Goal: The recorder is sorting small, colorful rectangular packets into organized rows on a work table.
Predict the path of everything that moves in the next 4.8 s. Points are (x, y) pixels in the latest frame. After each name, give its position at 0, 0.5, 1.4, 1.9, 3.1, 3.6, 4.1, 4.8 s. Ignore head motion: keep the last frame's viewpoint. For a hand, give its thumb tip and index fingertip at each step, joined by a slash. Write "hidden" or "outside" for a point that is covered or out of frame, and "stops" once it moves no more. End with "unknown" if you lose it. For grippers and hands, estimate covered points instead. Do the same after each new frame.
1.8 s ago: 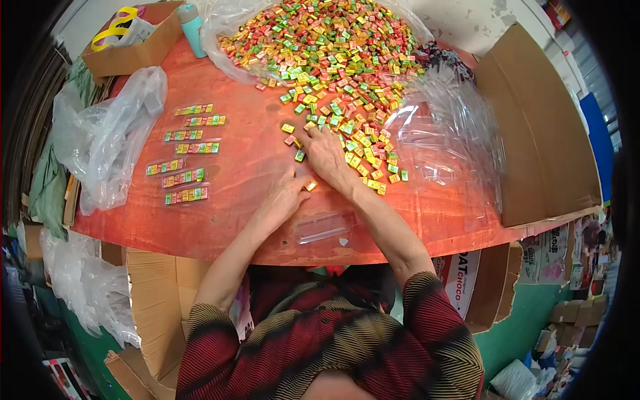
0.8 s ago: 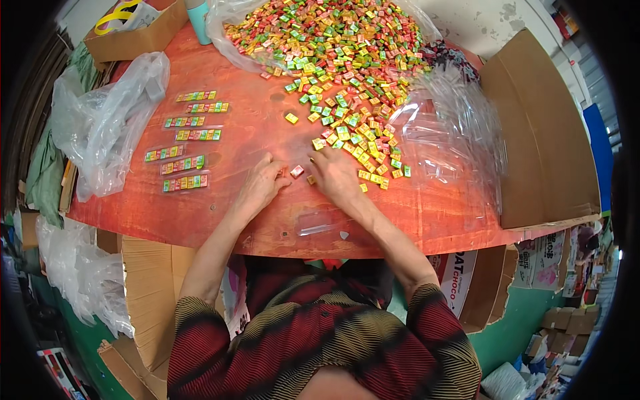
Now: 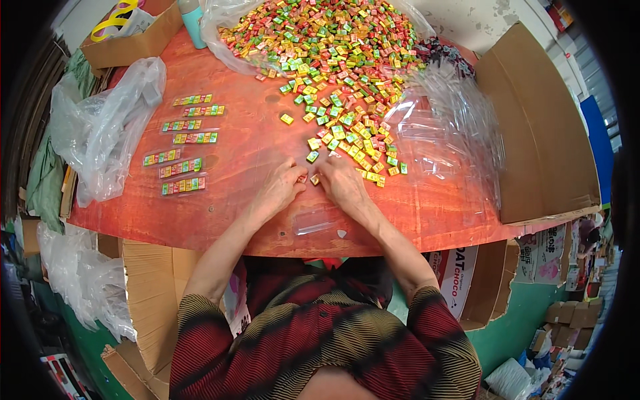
row of colorful packets: hidden (296, 175) (326, 180) (323, 179) (335, 182) stops
left hand: (306, 191)/(308, 177) (296, 188)/(295, 168) (331, 193)/(331, 172) (322, 186)/(320, 172) (328, 190)/(329, 174) (331, 192)/(331, 177) stops
right hand: (318, 178)/(317, 168) (314, 174)/(315, 163) (351, 188)/(355, 178) (350, 189)/(345, 174) (353, 190)/(358, 172) (386, 194)/(381, 182) (387, 152)/(389, 147) (348, 194)/(349, 171)

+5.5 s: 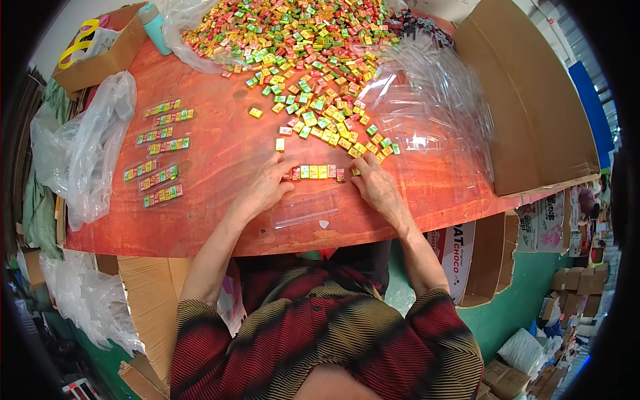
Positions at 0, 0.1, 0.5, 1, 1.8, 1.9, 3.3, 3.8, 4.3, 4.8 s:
clear plastic tray: (305, 210) (305, 210) (305, 210) (305, 210) (295, 213) (294, 212) (228, 194) (235, 192) (203, 194) (206, 190)
row of colorful packets: (315, 172) (315, 172) (316, 173) (314, 172) (295, 213) (294, 213) (228, 194) (235, 192) (203, 194) (206, 190)
clear plastic tray: hidden hidden hidden hidden hidden hidden hidden (374, 173) (301, 215) (313, 212)
left hand: (293, 188)/(298, 164) (292, 187)/(296, 165) (294, 185)/(297, 163) (301, 184)/(305, 165) (294, 233)/(282, 205) (294, 233)/(281, 205) (297, 204)/(292, 179) (326, 200)/(327, 171) (236, 186)/(228, 164) (328, 225)/(326, 195)
right hand: (355, 181)/(355, 167) (359, 178)/(360, 168) (355, 185)/(350, 164) (334, 182)/(327, 163) (304, 259)/(316, 214) (303, 257)/(316, 213) (375, 157)/(384, 143) (391, 187)/(390, 180) (374, 165)/(384, 149) (334, 147)/(341, 127)

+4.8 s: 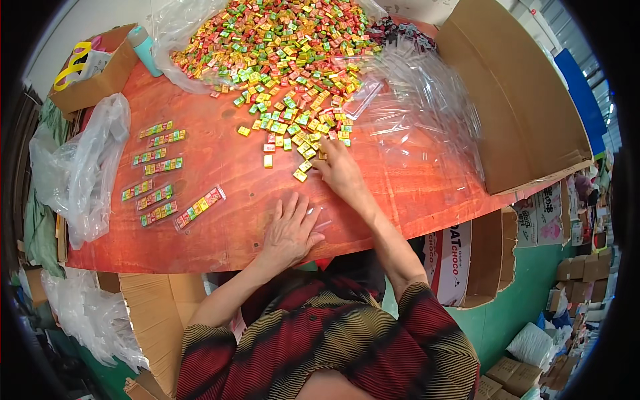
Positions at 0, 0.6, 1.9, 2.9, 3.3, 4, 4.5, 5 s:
row of colorful packets: hidden hidden hidden (309, 173) (308, 176) (314, 177) (308, 180) (300, 186)
left hand: (320, 236)/(316, 207) (313, 181)/(308, 163) (302, 191)/(295, 169) (301, 189)/(297, 165) (306, 190)/(304, 169) (309, 190)/(309, 174) (304, 192)/(303, 178) (300, 194)/(299, 179)
right hand: (322, 160)/(328, 139) (325, 184)/(329, 161) (323, 180)/(324, 158) (325, 182)/(330, 160) (319, 183)/(321, 167) (335, 166)/(335, 153) (325, 175)/(327, 160) (308, 180)/(304, 169)

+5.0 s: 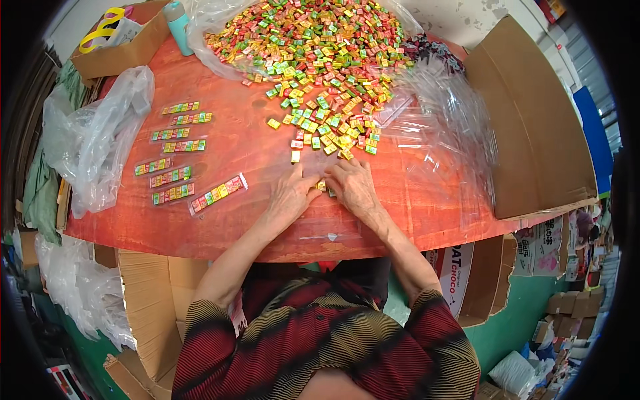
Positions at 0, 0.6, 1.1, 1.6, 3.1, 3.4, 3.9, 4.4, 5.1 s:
row of colorful packets: (322, 186) (318, 184) (307, 183) (312, 184) hidden (298, 183) (322, 181) stops
left hand: (321, 194)/(321, 179) (312, 194)/(311, 174) (299, 199)/(297, 176) (289, 196)/(291, 174) (290, 193)/(294, 166) (290, 193)/(290, 178) (304, 199)/(304, 168) (317, 196)/(318, 170) (316, 194)/(319, 174)
right hand: (330, 181)/(329, 170) (309, 152)/(306, 148) (308, 182)/(305, 166) (305, 142)/(308, 137) (300, 191)/(299, 177) (301, 190)/(300, 175) (351, 191)/(347, 172) (353, 192)/(355, 171) (338, 191)/(337, 173)

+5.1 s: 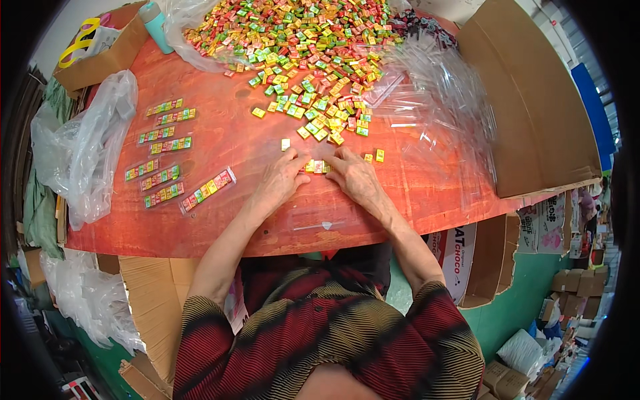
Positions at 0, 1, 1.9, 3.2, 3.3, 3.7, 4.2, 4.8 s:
clear plastic tray: (319, 219) (319, 215) (226, 210) (205, 206) stops
row of colorful packets: (318, 166) (319, 215) (226, 210) (205, 206) stops
clear plastic tray: hidden hidden hidden (377, 152) (376, 150) (332, 195) (325, 209) (300, 187)
clear plastic tray: hidden hidden hidden hidden hidden (416, 126) (423, 127) (384, 183)
left hand: (309, 181)/(310, 160) (316, 242)/(309, 218) (249, 225)/(236, 196) (376, 207)/(381, 183) (378, 204)/(384, 181) (336, 211)/(340, 197) (315, 219)/(318, 206) (286, 191)/(286, 191)
right hand: (331, 177)/(328, 158) (339, 240)/(341, 213) (360, 173)/(366, 152) (399, 165)/(400, 150) (398, 157)/(398, 142) (433, 136)/(432, 125) (440, 130)/(440, 125) (392, 200)/(389, 191)

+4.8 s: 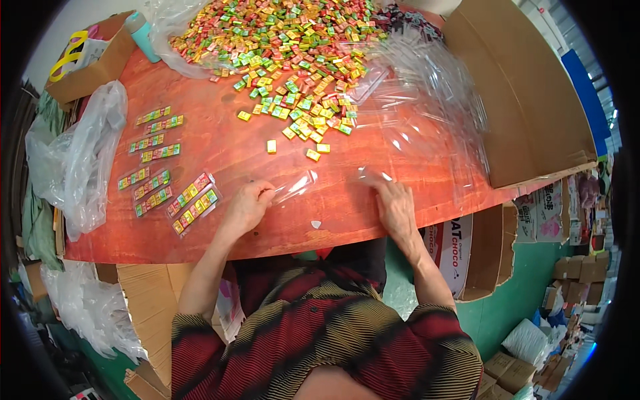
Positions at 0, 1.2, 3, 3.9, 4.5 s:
clear plastic tray: (190, 194) (190, 194) (165, 214) (156, 198) (156, 198)
row of colorful packets: (190, 194) (190, 194) (165, 214) (156, 198) (156, 198)
clear plastic tray: (196, 211) (196, 211) (171, 231) (166, 216) (166, 216)
row of colorful packets: (196, 211) (196, 211) (171, 231) (166, 216) (166, 216)
clear plastic tray: (292, 187) (271, 207) stops
clear plastic tray: (374, 178) (353, 174) hidden hidden hidden
left hand: (275, 192)/(276, 192) (385, 270)/(376, 246) (178, 209)/(155, 189) (134, 130)/(132, 119) (120, 154)/(108, 143)
right hand: (383, 195)/(379, 186) (360, 177)/(361, 170) (209, 181)/(193, 139) (181, 144)/(177, 120) (176, 144)/(171, 119)

